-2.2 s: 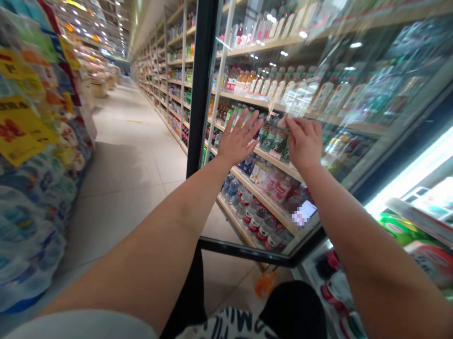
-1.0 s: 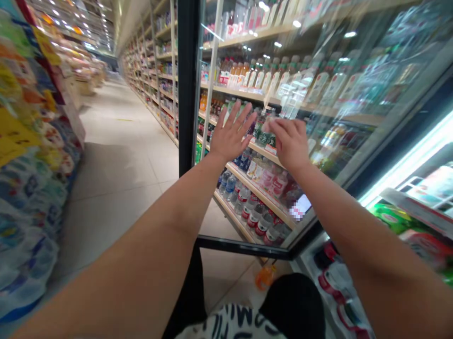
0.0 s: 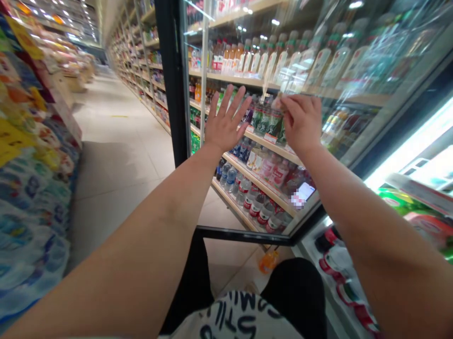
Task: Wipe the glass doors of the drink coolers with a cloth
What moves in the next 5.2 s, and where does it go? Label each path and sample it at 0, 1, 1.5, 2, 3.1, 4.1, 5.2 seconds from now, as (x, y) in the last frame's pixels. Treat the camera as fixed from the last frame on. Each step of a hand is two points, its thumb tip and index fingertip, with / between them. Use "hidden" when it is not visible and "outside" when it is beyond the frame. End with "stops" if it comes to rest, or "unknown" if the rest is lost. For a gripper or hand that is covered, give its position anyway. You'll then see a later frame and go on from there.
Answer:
small white cloth: (278, 103) (268, 115) (277, 99) (269, 107) (290, 106) (293, 85) (303, 85)
left hand: (245, 124)/(252, 98) (247, 124)/(251, 98) (247, 123)/(250, 97) (245, 125)/(252, 97) (264, 88)/(276, 50) stops
right hand: (286, 117)/(277, 104) (278, 121)/(266, 112) (288, 109)/(277, 98) (278, 111)/(269, 100) (298, 115)/(288, 103) (302, 94)/(292, 81) (312, 91)/(301, 80)

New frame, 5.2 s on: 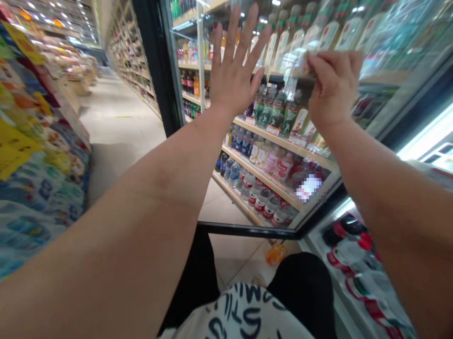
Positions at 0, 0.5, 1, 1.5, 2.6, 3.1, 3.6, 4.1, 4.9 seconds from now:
small white cloth: (305, 65) (316, 73) (320, 89) (334, 91) (382, 101) (387, 98) (379, 83) (370, 71) (334, 69)
right hand: (316, 71)/(303, 60) (327, 80)/(316, 64) (331, 93)/(325, 78) (341, 101)/(337, 87) (372, 125)/(383, 98) (377, 120)/(398, 87) (372, 102)/(384, 69) (362, 100)/(374, 62) (339, 89)/(336, 59)

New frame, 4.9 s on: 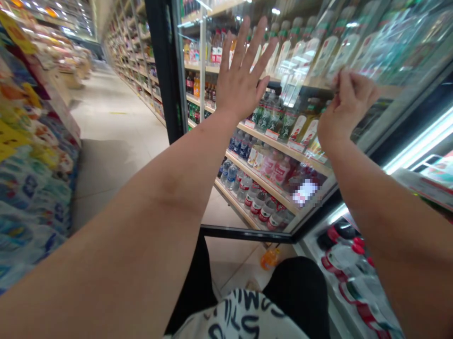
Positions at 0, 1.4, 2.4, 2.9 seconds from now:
small white cloth: (335, 81) (288, 67) (287, 35) (294, 44)
right hand: (339, 99)/(337, 72) (298, 82)/(288, 56) (289, 38)/(282, 42) (301, 46)/(292, 38)

